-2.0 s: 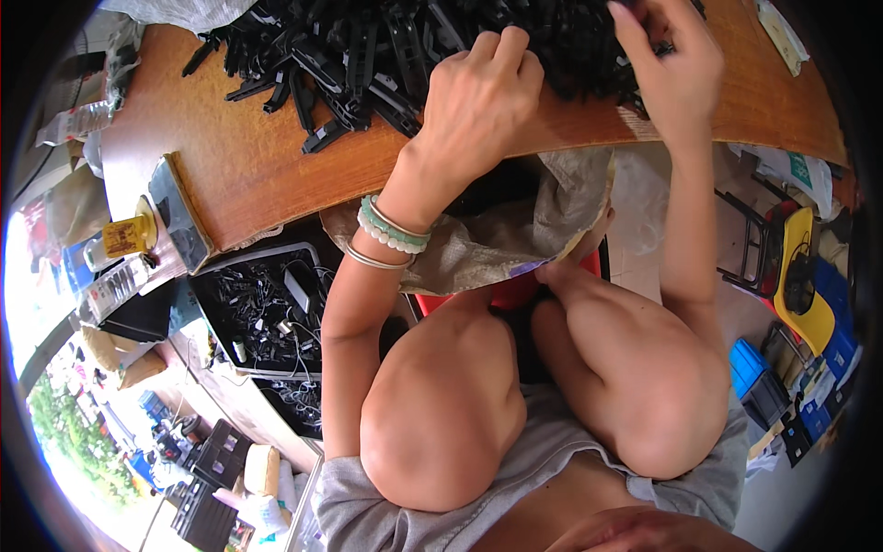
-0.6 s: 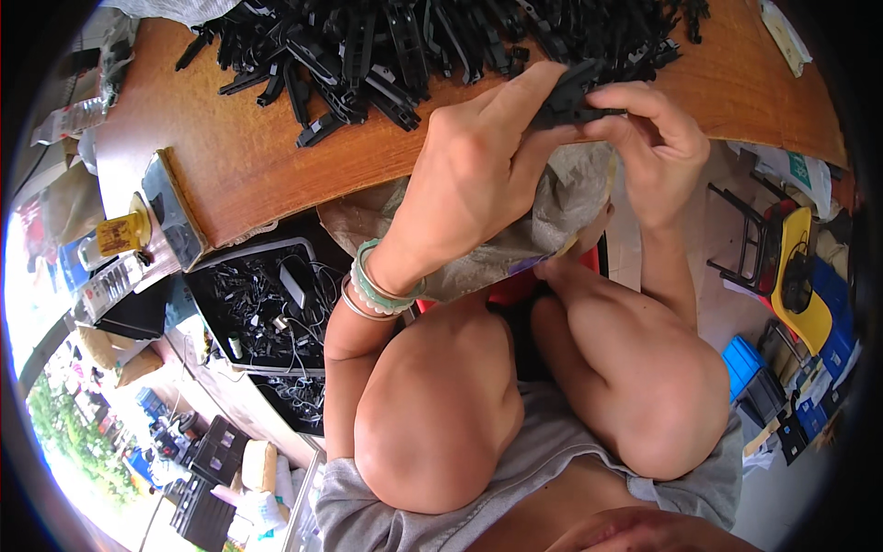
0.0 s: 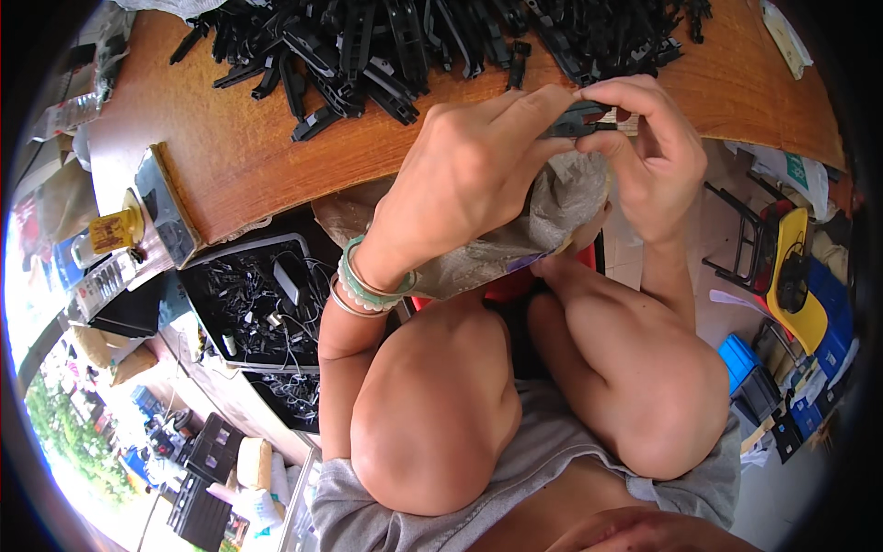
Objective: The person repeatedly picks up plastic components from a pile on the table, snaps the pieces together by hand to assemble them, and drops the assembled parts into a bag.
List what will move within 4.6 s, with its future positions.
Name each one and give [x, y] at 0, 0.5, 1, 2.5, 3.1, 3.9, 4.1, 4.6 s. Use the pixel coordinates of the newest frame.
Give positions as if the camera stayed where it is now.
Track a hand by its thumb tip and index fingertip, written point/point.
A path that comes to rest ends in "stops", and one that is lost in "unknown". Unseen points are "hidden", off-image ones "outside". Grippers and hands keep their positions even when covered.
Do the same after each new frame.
long black plastic housing: hidden hidden [440, 31] [561, 135] hidden hidden hidden hidden
small black plastic lever: [517, 65] [517, 65] [554, 75] [594, 135] hidden hidden hidden hidden
long black plastic housing: hidden hidden hidden hidden [546, 52] [540, 125] [557, 116] [561, 125]
small black plastic lever: hidden hidden hidden hidden [638, 98] [583, 141] [583, 136] [588, 143]
left hand: [555, 147]/[568, 94] [485, 110]/[461, 91] [445, 51]/[421, 35] [561, 162]/[558, 118] [573, 91]/[557, 72] [544, 92]/[549, 97] [557, 112]/[556, 102] [559, 163]/[555, 105]
right hand: [574, 129]/[589, 88] [544, 147]/[540, 111] [549, 86]/[547, 67] [573, 140]/[588, 98] [637, 108]/[645, 90] [596, 142]/[582, 122] [591, 140]/[580, 121] [585, 146]/[602, 105]

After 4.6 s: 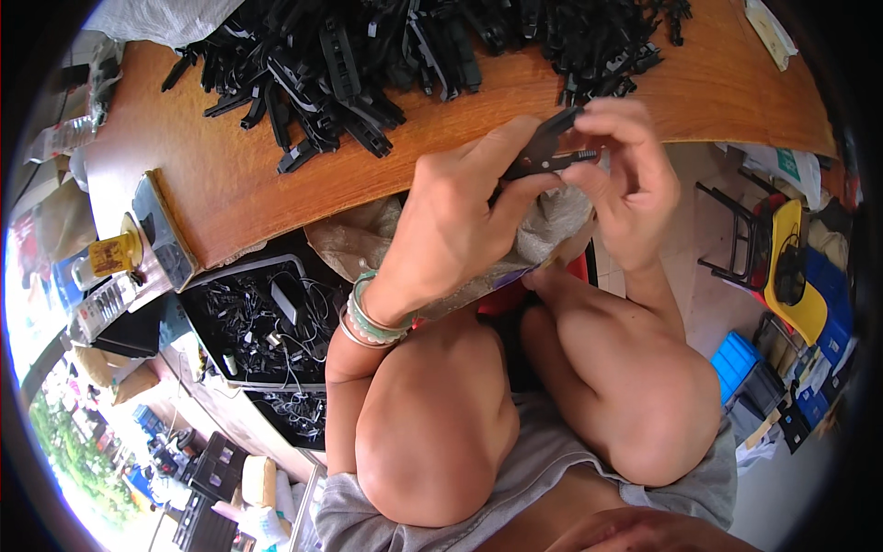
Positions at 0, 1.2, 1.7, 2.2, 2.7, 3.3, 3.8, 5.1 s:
long black plastic housing: [538, 144] [527, 169] hidden hidden hidden hidden hidden hidden
long black plastic housing: hidden hidden [416, 38] [519, 121] [543, 138] [551, 158] [550, 158] hidden
small black plastic lever: hidden hidden [614, 91] [603, 142] [575, 151] [580, 165] [588, 159] hidden
left hand: [539, 180]/[532, 124] [544, 187]/[538, 143] [464, 87]/[436, 90] [507, 127]/[490, 114] [557, 180]/[545, 125] [547, 186]/[546, 143] [552, 186]/[543, 149] [410, 57]/[409, 48]
right hand: [563, 163]/[578, 121] [554, 168]/[563, 145] [618, 104]/[615, 94] [610, 136]/[626, 90] [575, 163]/[577, 130] [557, 172]/[568, 125] [570, 161]/[574, 131] [643, 113]/[632, 92]

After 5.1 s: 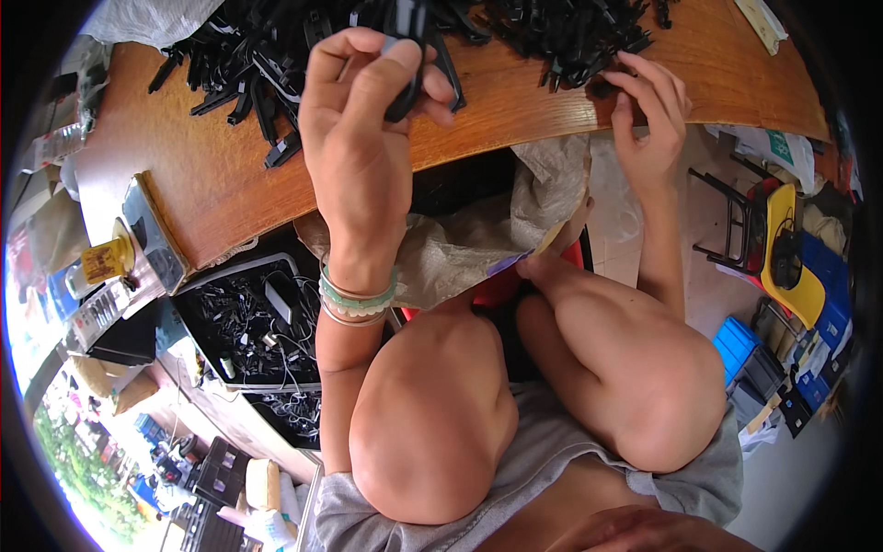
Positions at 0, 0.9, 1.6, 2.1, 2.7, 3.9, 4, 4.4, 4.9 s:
long black plastic housing: [406, 55] [539, 126] hidden hidden hidden hidden hidden hidden hidden
small black plastic lever: [604, 86] [567, 143] hidden hidden hidden hidden hidden hidden hidden
long black plastic housing: [448, 72] [448, 72] [448, 72] [453, 98] [507, 94] [543, 134] [543, 134] [512, 181] hidden
small black plastic lever: hidden hidden hidden [547, 93] [554, 131] [578, 140] [578, 139] [540, 171] hidden
left hand: [387, 45]/[387, 37] [534, 161]/[536, 101] [483, 132]/[485, 108] [477, 122]/[449, 93] [498, 104]/[501, 83] [536, 159]/[534, 118] [540, 158]/[535, 116] [505, 82]/[486, 67] [467, 79]/[444, 68]
right hand: [629, 95]/[617, 74] [564, 132]/[578, 97] [581, 121]/[576, 101] [562, 99]/[566, 77] [559, 136]/[552, 91] [550, 142]/[549, 109] [554, 141]/[554, 110] [540, 164]/[542, 150] [549, 100]/[556, 80]

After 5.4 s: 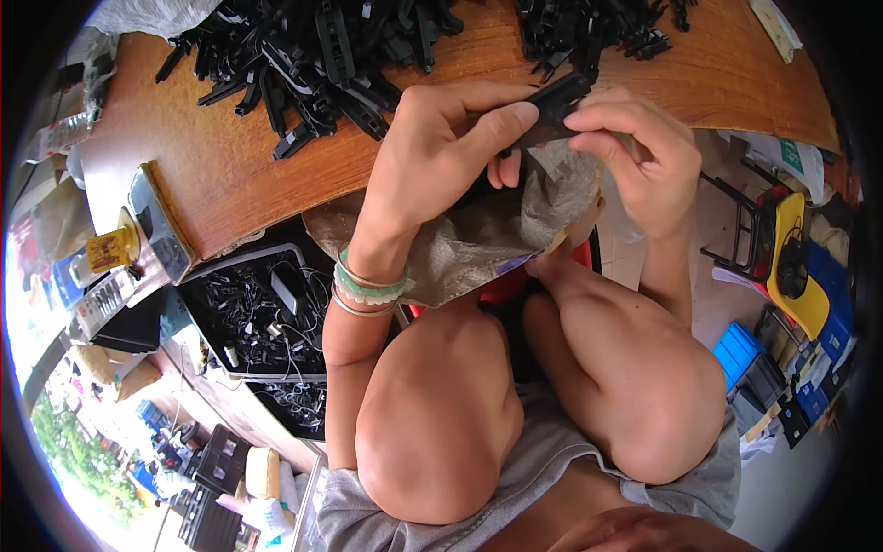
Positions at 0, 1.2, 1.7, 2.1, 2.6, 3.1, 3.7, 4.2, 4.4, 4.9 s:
long black plastic housing: [546, 106] [547, 145] hidden hidden hidden hidden hidden hidden hidden hidden
small black plastic lever: [560, 130] [560, 153] hidden hidden hidden hidden hidden hidden hidden hidden
long black plastic housing: hidden hidden hidden hidden [450, 31] [546, 114] [546, 133] [563, 142] [559, 159] hidden
small black plastic lever: hidden [543, 97] [557, 93] [545, 94] [527, 124] [548, 137] [589, 148] [598, 147] [585, 162] hidden
left hand: [527, 114]/[533, 101] [507, 127]/[494, 90] [398, 6]/[387, 3] [399, 29]/[379, 12] [468, 34]/[444, 17] [530, 111]/[535, 102] [541, 156]/[544, 111] [553, 166]/[558, 121] [526, 136]/[520, 105] [462, 79]/[481, 53]
right hand: [571, 134]/[571, 115] [556, 154]/[547, 115] [563, 99]/[569, 82] [559, 110]/[553, 84] [556, 124]/[551, 107] [571, 136]/[569, 119] [577, 138]/[593, 102] [575, 156]/[587, 121] [555, 179]/[555, 147] [657, 64]/[656, 46]

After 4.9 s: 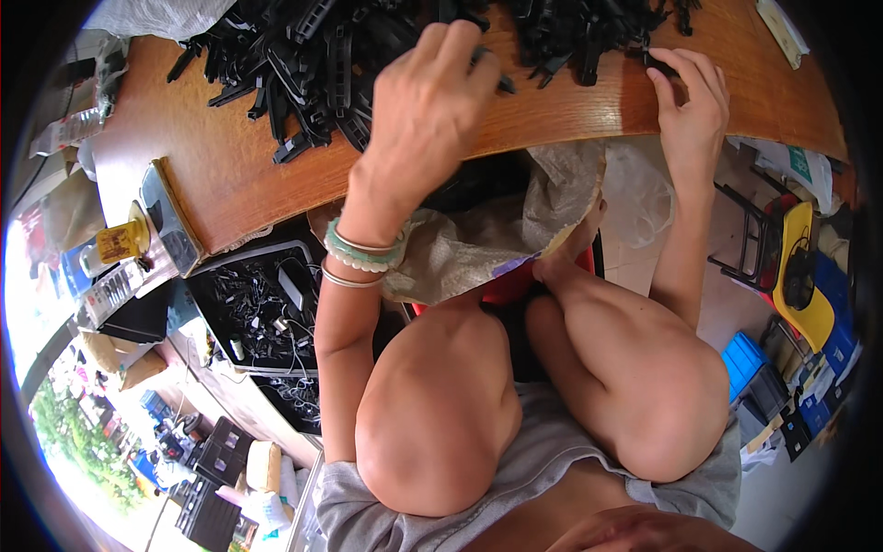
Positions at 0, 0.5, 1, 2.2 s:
long black plastic housing: [488, 68] [413, 68] [487, 92] [548, 135]
small black plastic lever: [657, 62] [637, 51] [666, 77] [570, 153]
left hand: [461, 84]/[479, 59] [394, 40]/[428, 20] [475, 83]/[501, 76] [546, 173]/[543, 111]
right hand: [658, 68]/[657, 50] [659, 66]/[661, 49] [657, 71]/[662, 56] [569, 161]/[569, 140]

